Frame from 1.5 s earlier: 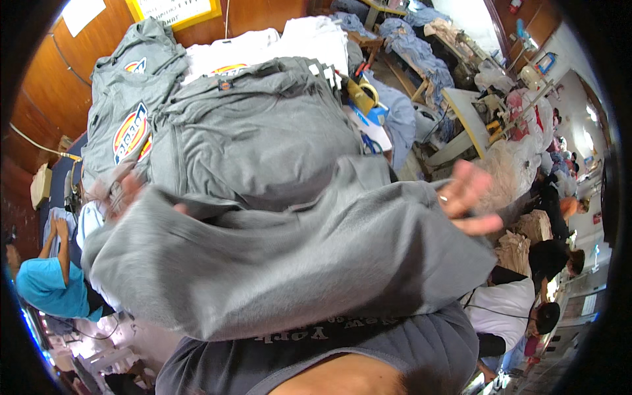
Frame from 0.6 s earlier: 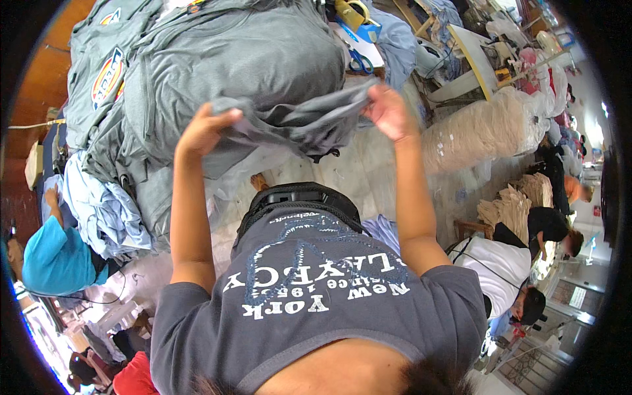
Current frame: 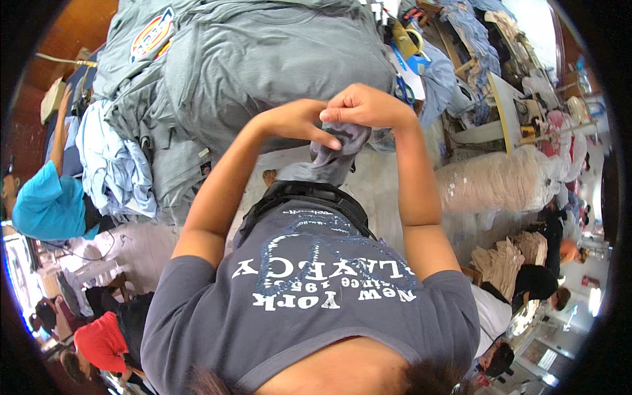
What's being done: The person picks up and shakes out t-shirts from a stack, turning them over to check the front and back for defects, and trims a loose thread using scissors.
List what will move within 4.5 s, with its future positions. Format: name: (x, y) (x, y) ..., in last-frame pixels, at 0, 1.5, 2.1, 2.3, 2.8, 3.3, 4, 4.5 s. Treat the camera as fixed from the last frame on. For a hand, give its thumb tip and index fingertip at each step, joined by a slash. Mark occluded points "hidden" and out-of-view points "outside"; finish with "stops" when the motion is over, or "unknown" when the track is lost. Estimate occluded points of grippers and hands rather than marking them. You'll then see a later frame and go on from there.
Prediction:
grey sleeveless Dickies shirt: (334, 150) (306, 162) (274, 108) (275, 100) (283, 100) (277, 92) (283, 87) (282, 95)
left hand: (332, 145)/(338, 104) (208, 151)/(233, 152) (185, 16)/(209, 15) (189, 22)/(209, 24) (199, 11)/(221, 13) (187, 21)/(209, 20) (165, 37)/(182, 30) (179, 38)/(176, 39)
right hand: (330, 112)/(336, 118) (415, 158)/(400, 150) (379, 8)/(368, 7) (374, 10)/(355, 17) (379, 11)/(357, 17) (364, 6)/(342, 12) (388, 0)/(366, 4) (369, 11)/(368, 12)

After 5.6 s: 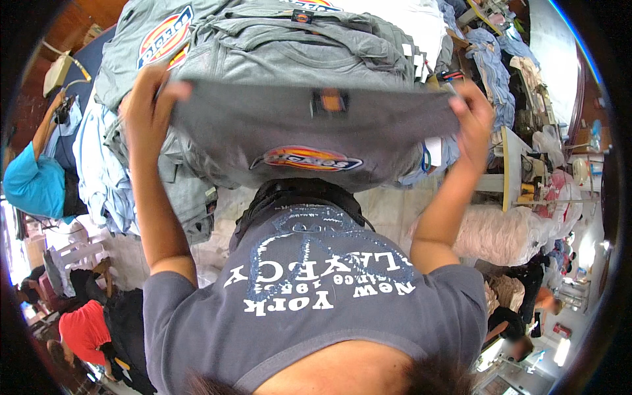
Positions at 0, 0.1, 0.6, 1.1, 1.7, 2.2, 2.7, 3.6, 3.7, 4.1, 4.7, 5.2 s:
grey sleeveless Dickies shirt: (308, 150) (310, 170) (297, 159) (296, 153) (300, 152) (297, 154) (297, 149) (298, 149) (300, 147) (298, 130) (300, 122) (296, 125)
left hand: (178, 80)/(170, 76) (147, 158)/(123, 146) (231, 48)/(215, 41) (238, 43)/(223, 39) (279, 147)/(281, 115) (245, 68)/(241, 42) (244, 36)/(232, 32) (238, 38)/(231, 32) (236, 37)/(229, 34) outside/(218, 7) outside (208, 17)/(198, 22)
right hand: (443, 93)/(447, 94) (488, 145)/(487, 139) (377, 60)/(385, 61) (367, 49)/(378, 46) (332, 140)/(335, 117) (366, 72)/(374, 57) (373, 47)/(380, 47) (367, 38)/(372, 37) (369, 35)/(374, 35) (390, 8)/(393, 9) outside (394, 25)/(398, 29)

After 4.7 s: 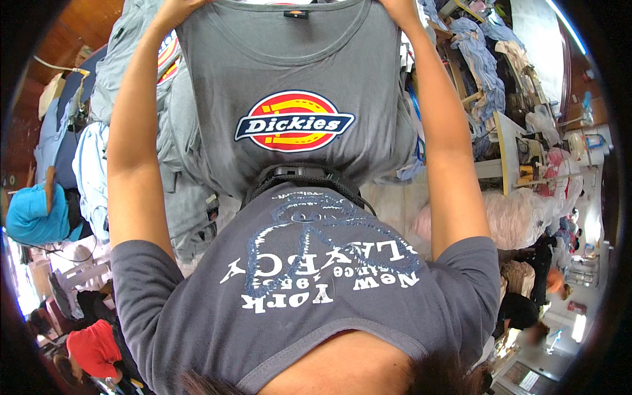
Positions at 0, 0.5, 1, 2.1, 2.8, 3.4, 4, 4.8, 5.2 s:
grey sleeveless Dickies shirt: (294, 121) (291, 126) (292, 125) (296, 89) (298, 100) (296, 92) (293, 105) (284, 127) (288, 127)
left hand: outside/(200, 5) (200, 28)/(190, 33) (197, 43)/(202, 50) (322, 128)/(323, 96) (329, 156)/(340, 119) (326, 145)/(313, 82) (327, 172)/(313, 94) (192, 21)/(198, 28) outside
right hand: outside (378, 21)/(382, 25) (379, 34)/(361, 37) (344, 108)/(303, 78) unknown

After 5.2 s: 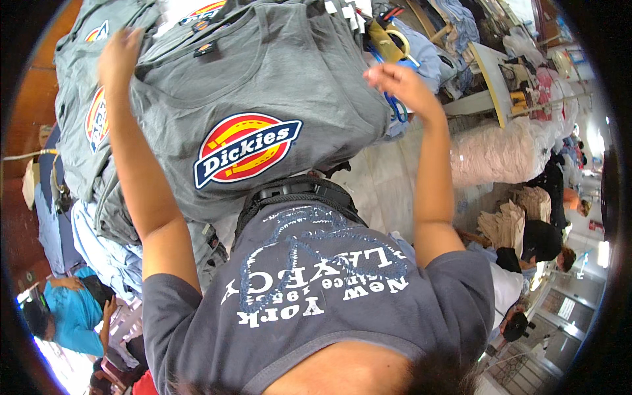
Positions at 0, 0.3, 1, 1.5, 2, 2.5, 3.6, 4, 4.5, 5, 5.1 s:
grey sleeveless Dickies shirt: (252, 140) (262, 133) (264, 132) (259, 137) (260, 138) (253, 136) (266, 145) stops
left hand: (147, 31)/(137, 35) (295, 8)/outside (217, 33)/(226, 26) (203, 62)/(205, 58) (217, 62)/(206, 57) (220, 61)/(210, 56) (204, 181)/(198, 173) (223, 201)/(212, 194) (227, 193)/(217, 190) (235, 196)/(223, 190) (236, 196)/(224, 189)
right hand: (372, 76)/(368, 77) (361, 145)/(367, 133) (363, 151)/(365, 137) (354, 161)/(357, 145) (348, 161)/(351, 145) (351, 153)/(362, 144) (297, 75)/(291, 53) (284, 57)/(285, 34) stops

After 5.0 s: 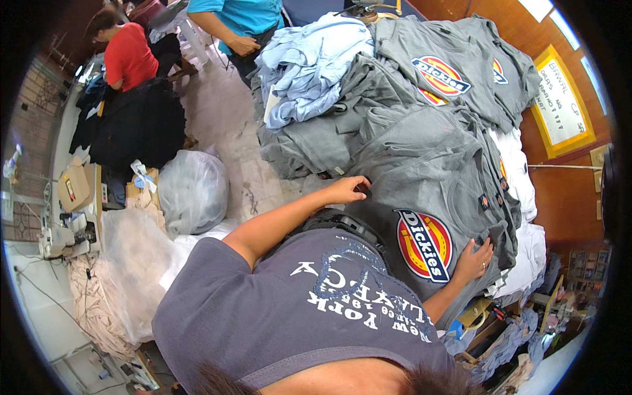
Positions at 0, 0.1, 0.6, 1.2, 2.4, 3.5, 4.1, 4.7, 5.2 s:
left hand: (365, 199)/(369, 187) (365, 200)/(369, 189) (373, 193)/(384, 181) (359, 189)/(366, 181) (245, 60)/(247, 70) (245, 60)/(247, 72) (259, 33)/(253, 34) (377, 160)/(383, 142) (369, 190)/(375, 180)
right hand: (474, 241)/(491, 240) (475, 242)/(491, 240) (475, 243)/(491, 241) (473, 242)/(488, 240) (455, 245)/(470, 245) (457, 248)/(471, 247) (454, 237)/(468, 236) (464, 175)/(474, 168) (467, 137)/(469, 128)

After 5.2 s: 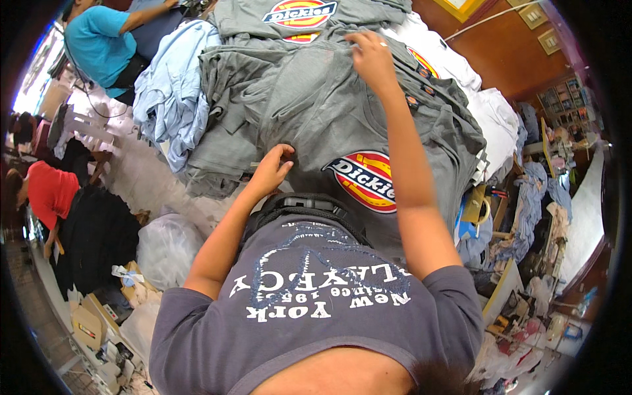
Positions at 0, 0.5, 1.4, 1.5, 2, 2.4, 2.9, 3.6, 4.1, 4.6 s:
grey sleeveless Dickies shirt: (361, 173) (366, 174) (365, 166) (364, 163) (382, 152) (383, 155) (385, 158) (382, 164) (382, 162) (362, 163)
left hand: (292, 163)/(292, 151) (310, 151)/(319, 136) (318, 186)/(330, 179) (325, 186)/(331, 178) (295, 62)/(276, 64) (326, 96)/(321, 79) (325, 127)/(338, 122) (316, 167)/(333, 162) (297, 168)/(313, 158) (278, 133)/(274, 126)
right hand: (354, 52)/(350, 43) (410, 98)/(406, 94) (407, 65)/(411, 59) (408, 55)/(412, 50) (466, 58)/(471, 52) (456, 86)/(462, 81) (456, 104)/(464, 98) (453, 111)/(463, 105) (441, 101)/(445, 95) (409, 60)/(409, 59)

